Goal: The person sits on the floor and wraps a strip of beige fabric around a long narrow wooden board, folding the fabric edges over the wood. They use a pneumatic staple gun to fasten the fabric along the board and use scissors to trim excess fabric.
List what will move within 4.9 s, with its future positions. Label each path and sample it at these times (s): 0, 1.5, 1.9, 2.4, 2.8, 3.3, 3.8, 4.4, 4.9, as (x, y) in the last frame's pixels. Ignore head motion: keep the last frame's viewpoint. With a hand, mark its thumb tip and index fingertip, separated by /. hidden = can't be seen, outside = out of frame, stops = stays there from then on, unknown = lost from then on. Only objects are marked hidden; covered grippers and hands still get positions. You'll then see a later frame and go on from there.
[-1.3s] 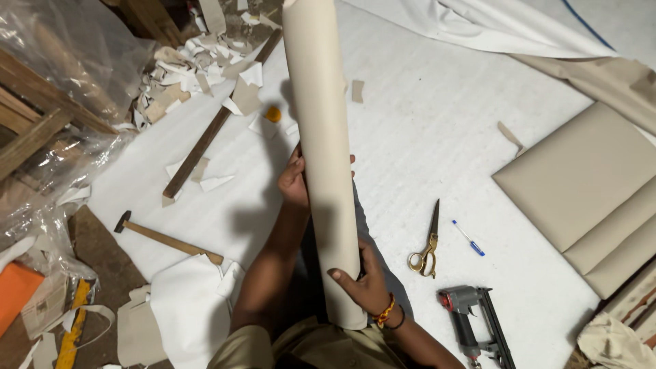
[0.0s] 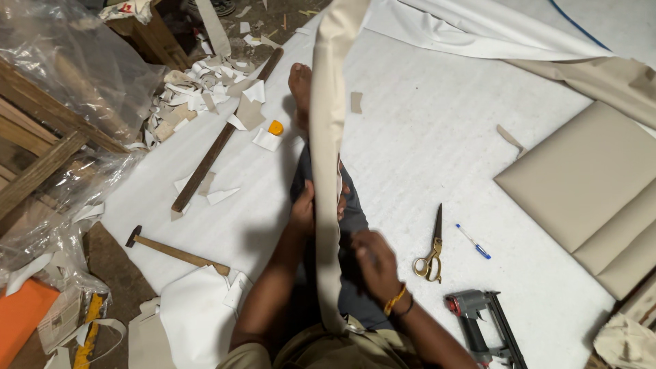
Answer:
long board wrapped in beige fabric: (327, 179) (338, 273) (342, 276) (343, 271) (341, 273) (341, 264) (333, 264) (324, 265) (328, 274)
left hand: (303, 179)/(339, 169) (362, 265)/(355, 215) (365, 261)/(358, 212) (366, 258)/(359, 205) (362, 259)/(364, 209) (360, 253)/(361, 198) (357, 247)/(354, 192) (346, 235)/(357, 198) (348, 242)/(357, 205)
right hand: (359, 247)/(355, 239) (388, 215)/(375, 221) (389, 214)/(372, 222) (386, 214)/(369, 222) (382, 214)/(366, 217) (380, 215)/(365, 219) (373, 210)/(358, 216) (360, 207)/(351, 218) (370, 216)/(364, 225)

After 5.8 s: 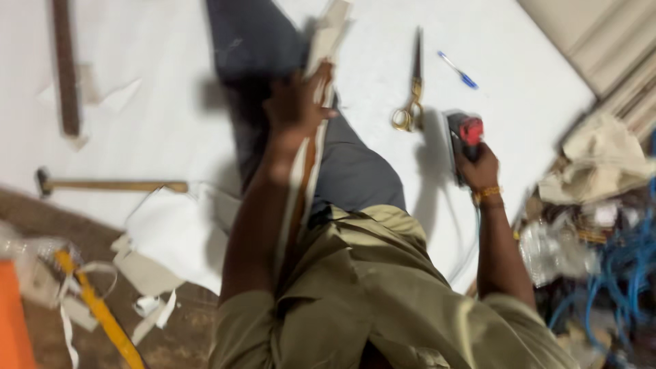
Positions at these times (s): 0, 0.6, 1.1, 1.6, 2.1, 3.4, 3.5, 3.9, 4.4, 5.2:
long board wrapped in beige fabric: (309, 154) (306, 156) (307, 146) (295, 136) (299, 128) (313, 126) (313, 119) (312, 127) (318, 109) (313, 119)
grey and red pneumatic staple gun: (464, 141) (360, 66) (391, 51) (450, 134) stops
left hand: (334, 117)/(325, 64) (329, 115)/(319, 72) (329, 114)/(325, 63) (301, 88)/(296, 67) (294, 87)/(294, 69) unknown
right hand: (453, 154)/(462, 149) (376, 89)/(375, 77) (399, 75)/(407, 49) (442, 154)/(446, 141) (325, 158)/(300, 155) (327, 163)/(313, 159) (326, 158)/(311, 152) (320, 179)/(307, 175) (321, 177)/(311, 175) (313, 187)/(302, 185)

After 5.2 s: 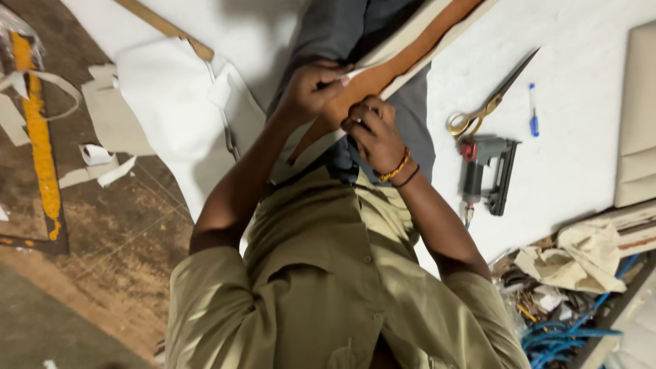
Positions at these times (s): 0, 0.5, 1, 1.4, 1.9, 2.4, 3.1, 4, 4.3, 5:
long board wrapped in beige fabric: (398, 64) (415, 38) (400, 46) (389, 57) (388, 58) (378, 62) (376, 75) (377, 84) (372, 82) (379, 75)
left hand: (347, 83)/(351, 73) (344, 80)/(346, 62) (350, 91)/(346, 47) (335, 119)/(332, 71) (389, 78)/(400, 29) (399, 57)/(412, 6) (407, 71)/outside (411, 79)/outside (402, 75)/outside (405, 74)/outside
right hand: (351, 134)/(344, 125) (356, 137)/(349, 125) (453, 23)/(464, 12) outside outside outside outside (469, 18)/(437, 22) (459, 8)/(427, 16) (461, 1)/(428, 9)

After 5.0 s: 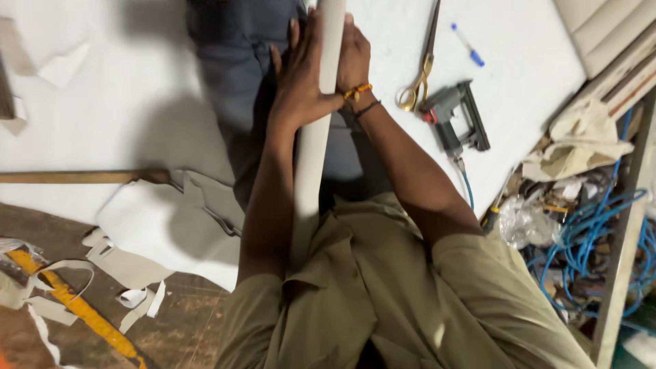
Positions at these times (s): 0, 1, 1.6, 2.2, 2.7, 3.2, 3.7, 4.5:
long board wrapped in beige fabric: (319, 113) (314, 106) (305, 125) (325, 94) (323, 114) (325, 110) (323, 110) (315, 113)
wide white fabric strip: hidden hidden hidden hidden (188, 294) (188, 294) (162, 265) (160, 286)
left hand: (340, 99)/(320, 14) (335, 90)/outside (321, 90)/(325, 21) (350, 68)/(323, 9) unknown
right hand: (351, 12)/(326, 29) (346, 12)/(322, 24) (325, 14)/(311, 36) outside/(334, 6) outside/(352, 12) outside/(351, 11) outside/(349, 23) (343, 6)/(344, 30)

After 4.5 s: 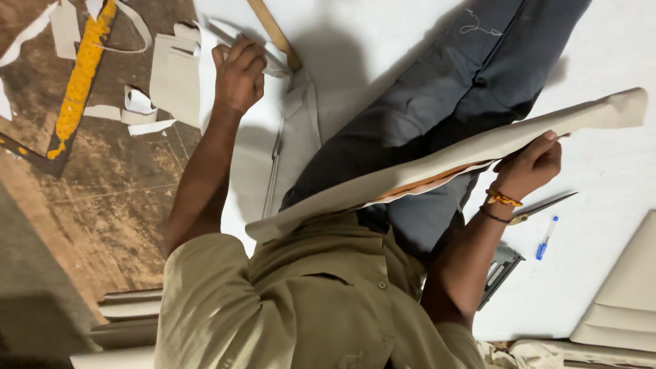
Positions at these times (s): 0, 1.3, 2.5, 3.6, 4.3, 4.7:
long board wrapped in beige fabric: (446, 164) (448, 141) stops
wide white fabric strip: (251, 138) (118, 199) hidden outside outside outside
left hand: (256, 67)/(262, 65) outside outside (446, 137)/(439, 117) (431, 112)/(450, 96) (402, 127)/(428, 128)
right hand: (554, 136)/(524, 145) (339, 163)/(331, 85) (536, 239)/(535, 217) (467, 148)/(460, 139) (442, 159)/(449, 151) (450, 136)/(460, 123)

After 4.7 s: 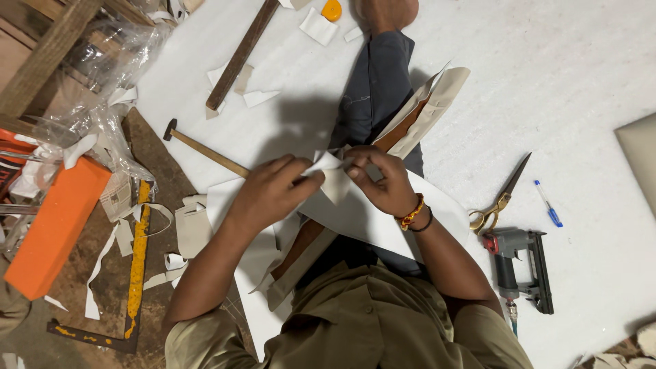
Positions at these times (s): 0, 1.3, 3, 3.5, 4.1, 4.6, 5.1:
long board wrapped in beige fabric: (359, 179) (359, 179) (359, 179) (359, 179) (359, 179) (382, 167) (386, 183)
wide white fabric strip: (364, 217) (263, 254) (293, 220) (212, 233) (212, 268) (233, 259) (233, 259)
left hand: (307, 184)/(318, 176) (137, 235)/(137, 228) (199, 171)/(191, 165) (52, 281)/(26, 283) (256, 233)/(255, 223) (333, 239)/(323, 215) (357, 189)/(357, 178)

